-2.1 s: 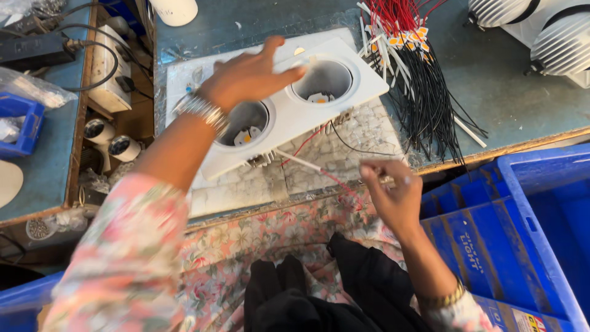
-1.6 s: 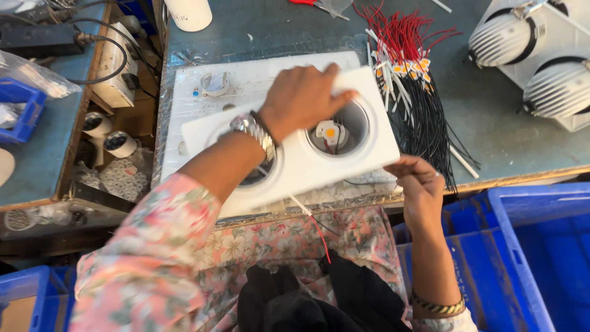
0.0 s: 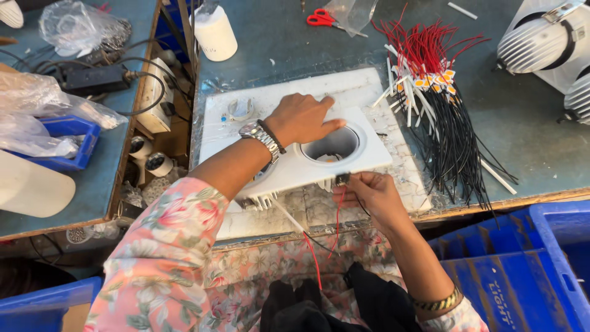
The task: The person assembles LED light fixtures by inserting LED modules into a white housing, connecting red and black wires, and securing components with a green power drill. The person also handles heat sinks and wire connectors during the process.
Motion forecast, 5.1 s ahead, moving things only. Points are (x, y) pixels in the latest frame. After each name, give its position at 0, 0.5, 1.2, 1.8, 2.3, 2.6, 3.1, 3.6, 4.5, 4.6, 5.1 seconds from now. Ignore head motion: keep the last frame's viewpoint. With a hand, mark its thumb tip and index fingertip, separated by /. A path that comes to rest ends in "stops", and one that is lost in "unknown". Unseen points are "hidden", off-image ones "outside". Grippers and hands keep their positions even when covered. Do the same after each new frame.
white twin-socket LED light fixture with red and black leads: (293, 157) (276, 146) stops
thin white wire sleeve: (498, 176) (498, 176) (481, 162) (489, 116) (511, 116) stops
thin white wire sleeve: hidden hidden hidden hidden (404, 100) (434, 185) (438, 205) (441, 213) (413, 193) (414, 190) (415, 188)
left hand: (346, 124)/(330, 104) (339, 179)/(335, 171) (353, 194)/(358, 196) (354, 194)/(358, 196) (357, 196)/(358, 201) (359, 193)/(362, 199) (351, 167)/(361, 174) (356, 160)/(357, 165) (370, 164)/(366, 162) (370, 163)/(366, 161) (374, 165)/(371, 158)
right hand: (350, 178)/(343, 186) (361, 193)/(350, 194) (489, 167)/(493, 164) (463, 108)/(469, 104) (398, 104)/(411, 110) (445, 209)/(427, 189) (440, 221)/(421, 206) (442, 226)/(433, 210) (403, 191)/(405, 184) stops

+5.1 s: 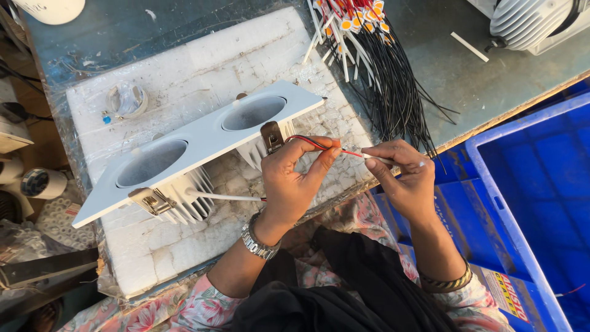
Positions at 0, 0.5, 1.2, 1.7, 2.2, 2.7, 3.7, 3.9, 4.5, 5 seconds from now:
white twin-socket LED light fixture with red and black leads: (205, 146) (205, 146) (205, 146) (205, 146) (205, 146) (195, 153) (212, 154) (207, 155) (222, 163) (233, 173)
thin white wire sleeve: (380, 160) (372, 158) (380, 163) (364, 172) (303, 176) (287, 165) hidden hidden hidden hidden
left hand: (336, 151)/(330, 143) (337, 152)/(333, 147) (350, 157)/(352, 154) (309, 144)/(338, 133) (283, 311)/(292, 251) (212, 187)/(195, 153) (181, 188)/(189, 153) (183, 189)/(190, 152) (201, 222)/(208, 178) (222, 238)/(226, 191)
right hand: (367, 161)/(366, 152) (356, 159)/(355, 150) (362, 161)/(368, 153) (328, 162)/(331, 153) (285, 164)/(290, 159) (287, 153)/(291, 153) (300, 154)/(303, 158) (294, 151)/(292, 156) (311, 180)/(306, 182) (316, 180)/(312, 186)

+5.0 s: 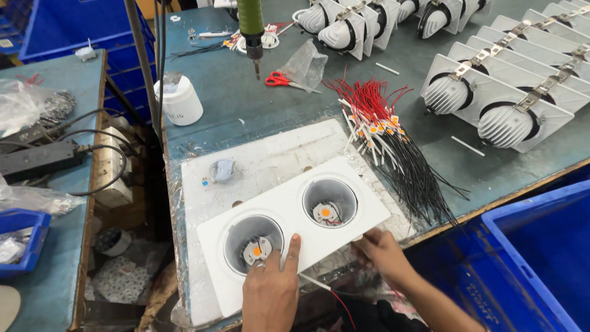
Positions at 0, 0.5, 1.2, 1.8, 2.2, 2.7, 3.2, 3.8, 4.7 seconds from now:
white twin-socket LED light fixture with red and black leads: (293, 226) (298, 230) (306, 244) (299, 241) (296, 239) (294, 241) (297, 237) (297, 242) (290, 236)
thin white wire sleeve: hidden hidden hidden hidden (369, 255) (378, 262) (374, 264) (379, 267) (364, 273)
left hand: (286, 275)/(296, 233) (291, 276)/(300, 245) (299, 292)/(307, 257) (339, 239)/(333, 234) (333, 214)/(326, 218) (332, 212)/(327, 217) (328, 219)/(327, 222) (320, 226)/(327, 207) (190, 330)/(208, 256)
right hand: (357, 240)/(353, 246) (364, 240)/(360, 235) (370, 255)/(366, 252) (359, 242)/(355, 239) (376, 264)/(369, 267) (409, 286)/(415, 295) (397, 291)/(400, 296) (328, 203)/(318, 174) (345, 202)/(337, 164)

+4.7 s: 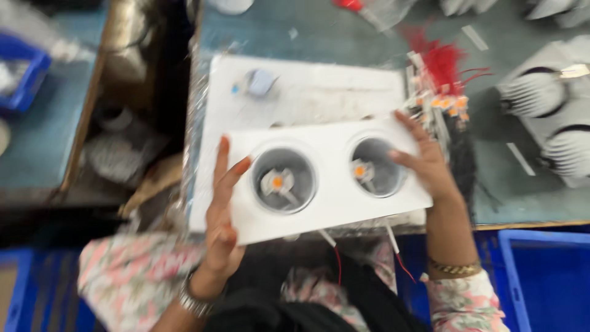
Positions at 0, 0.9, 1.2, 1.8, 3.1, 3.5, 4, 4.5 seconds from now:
left hand: (225, 232)/(249, 164) (286, 242)/(266, 175) (277, 227)/(276, 182) (277, 231)/(277, 193) (283, 226)/(277, 192) (285, 225)/(279, 192) (291, 228)/(284, 189) (288, 228)/(283, 188)
right hand: (391, 162)/(398, 119) (376, 164)/(367, 131) (288, 195)/(276, 182) (298, 192)/(289, 186) (296, 182)/(294, 177) (297, 183)/(305, 166) (297, 198)/(287, 174) (295, 215)/(299, 173)

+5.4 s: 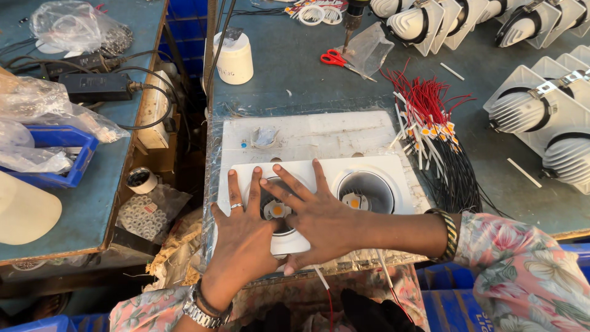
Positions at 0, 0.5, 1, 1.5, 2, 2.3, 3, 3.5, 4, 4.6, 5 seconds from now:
white twin-socket LED light fixture with red and black leads: (321, 203) (326, 204) (327, 205) (313, 211) (289, 219) (288, 216) (284, 214) (284, 207) (281, 208) (278, 205) (283, 201)
thin white wire sleeve: (384, 268) (384, 268) (384, 268) (357, 282) (337, 303) (324, 291) stops
left hand: (285, 266)/(283, 226) (285, 261)/(278, 232) (270, 251)/(269, 246) (249, 255)/(256, 244) (328, 304)/(331, 231) (322, 277)/(314, 250) (321, 265)/(326, 242) (311, 254)/(314, 240) (313, 255)/(311, 242) (333, 266)/(313, 232) (316, 256)/(312, 241)
right hand: (289, 278)/(283, 222) (297, 275)/(295, 222) (351, 205)/(339, 158) (372, 187)/(380, 170) (347, 224)/(336, 219) (348, 236)/(332, 227) (343, 240)/(333, 231) (347, 225)/(336, 219) (339, 225)/(334, 209) (331, 229)/(326, 208) (330, 242)/(333, 220)

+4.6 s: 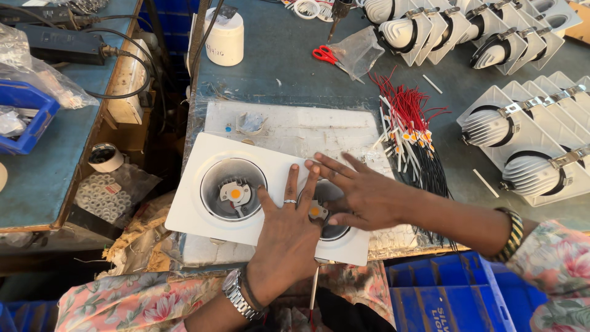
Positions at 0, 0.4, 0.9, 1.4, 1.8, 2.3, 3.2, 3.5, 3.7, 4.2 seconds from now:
white twin-socket LED light fixture with red and black leads: (277, 199) (281, 196) (285, 194) (284, 196) (287, 200) (293, 197) (290, 203) (284, 199) (282, 197) (306, 189)
thin white wire sleeve: (314, 288) (314, 288) (314, 288) (314, 288) (314, 288) (314, 288) (331, 288) (341, 276) (349, 265) (365, 256)
left hand: (331, 264)/(311, 229) (313, 253)/(310, 238) (321, 252)/(316, 237) (312, 249)/(312, 235) (329, 264)/(326, 232) (330, 259)/(325, 231) (316, 245)/(314, 244) (322, 252)/(324, 229) (322, 244)/(326, 220) (355, 213)/(349, 187)
right hand: (330, 226)/(324, 206) (328, 240)/(329, 218) (324, 242)/(330, 218) (325, 255)/(331, 224) (334, 257)/(337, 234) (333, 248)/(335, 224) (401, 230)/(394, 215) (412, 186)/(413, 180) (395, 182)/(394, 173) (400, 179)/(399, 171)

